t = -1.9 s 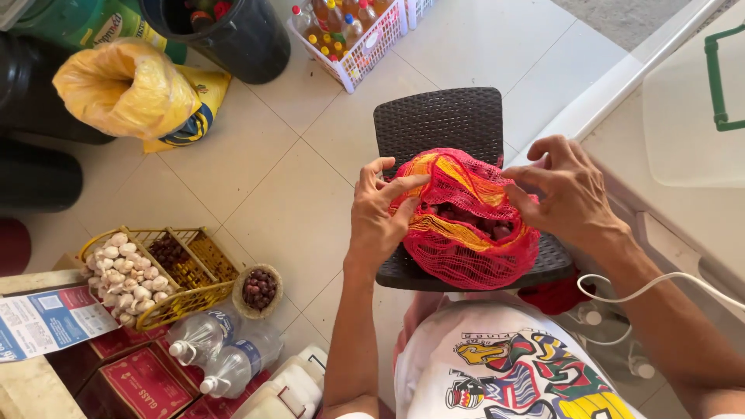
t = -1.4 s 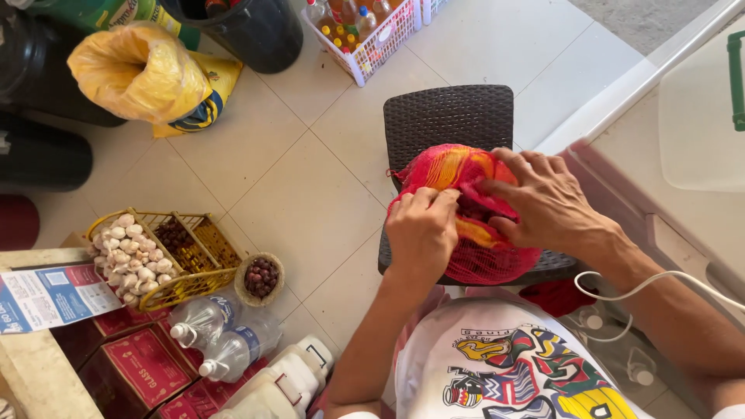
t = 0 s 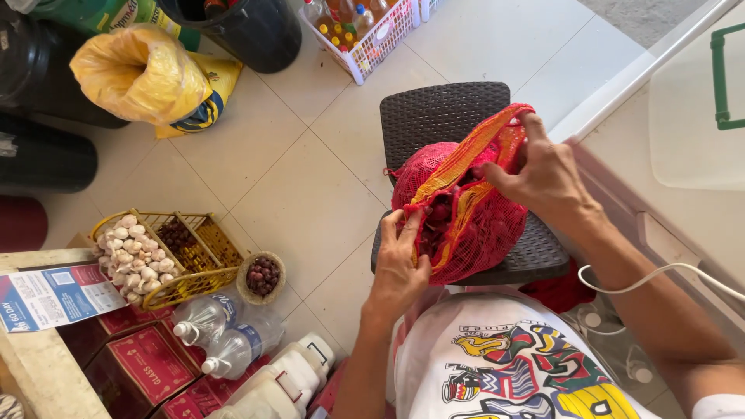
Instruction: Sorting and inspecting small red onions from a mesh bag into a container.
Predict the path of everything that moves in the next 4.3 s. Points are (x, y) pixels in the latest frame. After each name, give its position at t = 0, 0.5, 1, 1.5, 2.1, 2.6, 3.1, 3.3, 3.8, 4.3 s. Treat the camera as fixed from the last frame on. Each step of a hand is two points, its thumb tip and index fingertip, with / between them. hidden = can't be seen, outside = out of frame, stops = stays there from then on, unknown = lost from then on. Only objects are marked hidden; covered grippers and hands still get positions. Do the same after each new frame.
left hand: (422, 260)/(419, 203) (393, 242)/(379, 201) (450, 200)/(410, 180) (405, 159)/(411, 164) (406, 162)/(424, 148) (402, 198)/(419, 186) (416, 229)/(421, 217) (424, 233)/(418, 206) (412, 242)/(393, 216) (443, 254)/(405, 227)
right hand: (490, 164)/(512, 112) (514, 186)/(500, 162) (492, 182)/(491, 173) (528, 155)/(517, 151) (511, 149)/(514, 134) (518, 174)/(507, 167) (517, 218)/(513, 152) (508, 222)/(506, 155) (526, 232)/(527, 188) (500, 242)/(521, 196)

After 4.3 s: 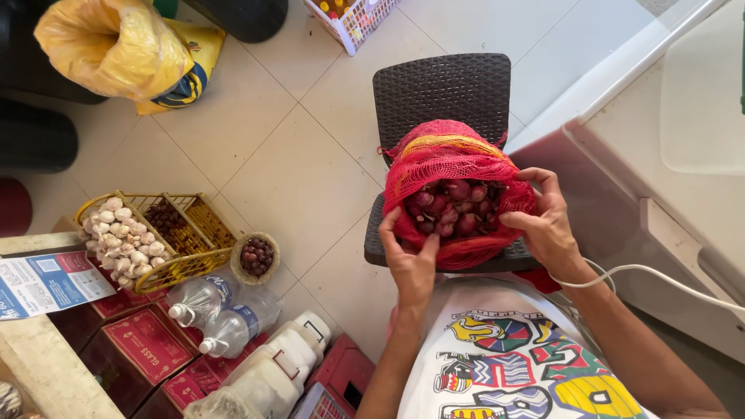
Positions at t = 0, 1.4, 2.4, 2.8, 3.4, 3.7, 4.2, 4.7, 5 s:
left hand: (439, 235)/(399, 207) (443, 149)/(434, 154) (430, 164)/(419, 136) (393, 200)/(391, 183) (380, 163)/(386, 165) (385, 174)/(390, 171) (391, 196)/(397, 190) (418, 236)/(401, 188) (431, 238)/(406, 191)
right hand: (498, 222)/(521, 173) (526, 188)/(518, 174) (477, 136)/(484, 122) (475, 119)/(473, 122) (459, 127)/(453, 120) (456, 131)/(455, 118) (520, 174)/(499, 163) (521, 194)/(524, 149) (538, 196)/(548, 184)

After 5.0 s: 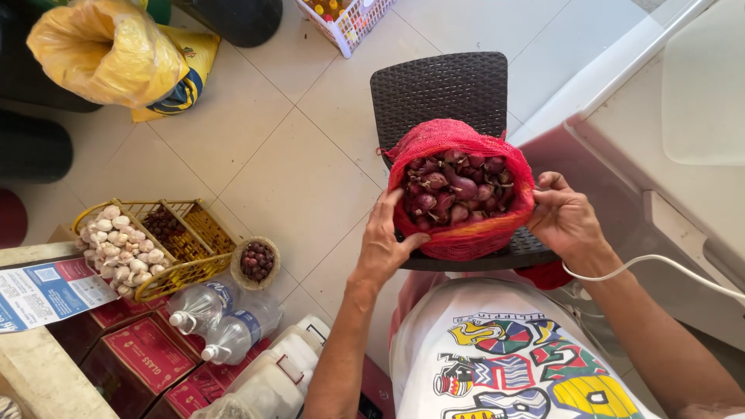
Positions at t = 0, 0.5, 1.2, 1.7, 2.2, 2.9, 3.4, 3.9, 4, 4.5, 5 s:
handful of small red onions: hidden hidden hidden hidden (473, 144) (492, 159) (498, 161) (495, 176) (495, 176) (497, 174) (499, 182)
left hand: (431, 237)/(405, 190) (435, 233)/(441, 232) (428, 210)/(428, 191) (415, 180)/(422, 155) (409, 173)/(412, 169) (448, 171)/(438, 150) (472, 171)/(456, 154) (467, 172)/(466, 176) (461, 170)/(461, 175) (462, 175)/(459, 152) (472, 180)/(467, 176)
right hand: (536, 192)/(546, 180) (516, 211)/(529, 193) (466, 194)/(455, 166) (458, 156)/(444, 142) (452, 155)/(450, 135) (481, 158)/(470, 145) (488, 143)/(483, 140) (485, 175)/(477, 161) (486, 170)/(477, 158) (474, 187)/(479, 159) (468, 194)/(476, 171)

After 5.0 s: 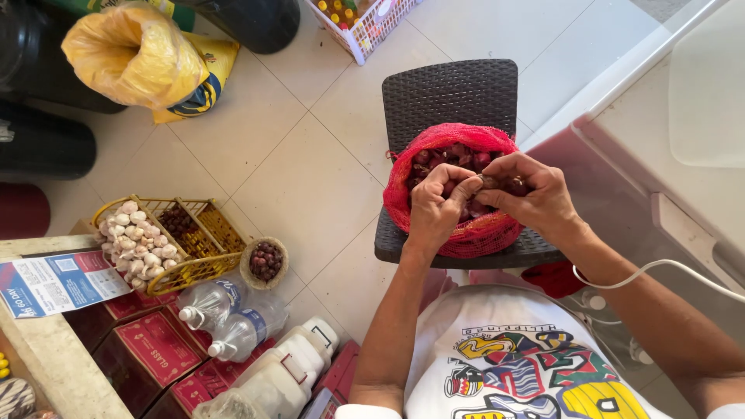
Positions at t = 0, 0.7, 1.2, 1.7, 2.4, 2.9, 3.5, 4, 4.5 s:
handful of small red onions: (508, 184) (520, 158) (526, 165) (532, 171) (530, 154) (511, 174) (477, 177) (473, 180) (484, 178)
left hand: (481, 181)/(476, 178) (460, 176)/(453, 183) (452, 181)/(458, 167) (473, 174)/(466, 168) (447, 163)/(449, 157) (432, 173)/(430, 142) (422, 160)/(433, 154) (440, 173)/(442, 154) (424, 157)/(425, 137)
right hand: (476, 195)/(486, 172) (502, 167)/(495, 158) (495, 173)/(500, 160) (522, 136)/(499, 145) (504, 160)/(492, 146) (484, 191)/(493, 173) (456, 191)/(449, 165) (441, 209)/(443, 152) (462, 177)/(468, 148)

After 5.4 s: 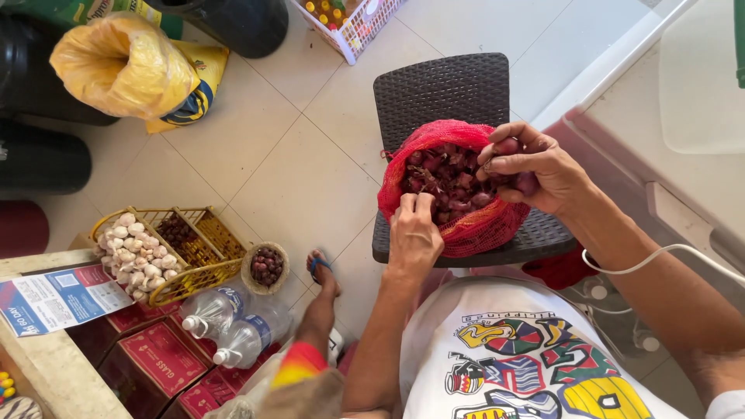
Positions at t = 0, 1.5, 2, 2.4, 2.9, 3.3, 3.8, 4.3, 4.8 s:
handful of small red onions: (511, 166) (551, 153) (627, 131) (700, 109) stops
handful of small red onions: hidden hidden hidden hidden hidden hidden (486, 159) (496, 166) (505, 174)
handful of small red onions: hidden hidden hidden hidden hidden hidden (404, 195) (418, 192) (434, 189)
left hand: (426, 221)/(433, 201) (413, 179)/(414, 164) (425, 176)/(424, 153) (393, 166)/(397, 156) (403, 203)/(411, 188) (426, 207)/(420, 188) (412, 186)/(408, 175) (451, 166)/(438, 154) (440, 166)/(444, 164)
right hand: (499, 160)/(498, 134) (522, 178)/(526, 155) unknown

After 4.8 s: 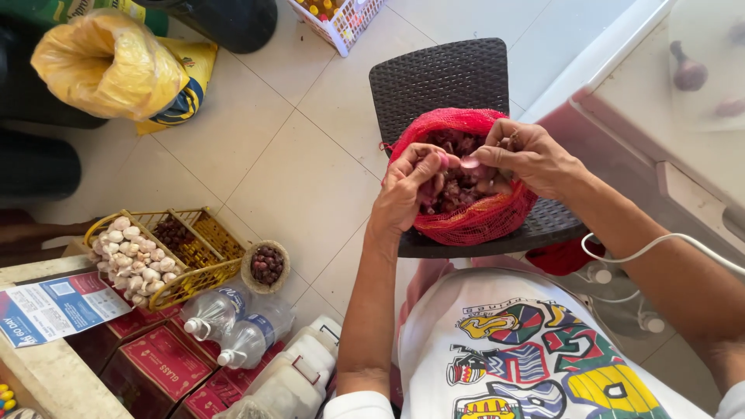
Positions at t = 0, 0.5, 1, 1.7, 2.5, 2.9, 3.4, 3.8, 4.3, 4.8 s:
handful of small red onions: (503, 161) (498, 162) (524, 143) (513, 156) (501, 170) (490, 175) (496, 168) (496, 164) (498, 164) (525, 164)
handful of small red onions: (432, 178) (430, 188) (410, 188) (422, 191) (436, 194) (445, 197) (448, 191) (451, 187) (449, 190) (440, 200)
left hand: (438, 155)/(441, 153) (424, 153)/(438, 158) (431, 169)/(429, 168) (446, 198)/(454, 186) (442, 177)/(448, 169) (443, 164)/(451, 168) (461, 185)/(425, 154) (471, 170)/(467, 155) (471, 176)/(468, 177) (405, 153)/(445, 158)
right hand: (483, 151)/(489, 152) (482, 173)/(471, 151) (496, 157)/(491, 142) (490, 204)/(504, 185) (514, 139)/(490, 150) (462, 187)/(465, 170) (480, 166)/(482, 174) (479, 171)/(479, 153) (481, 164)/(480, 149) (500, 172)/(504, 158)

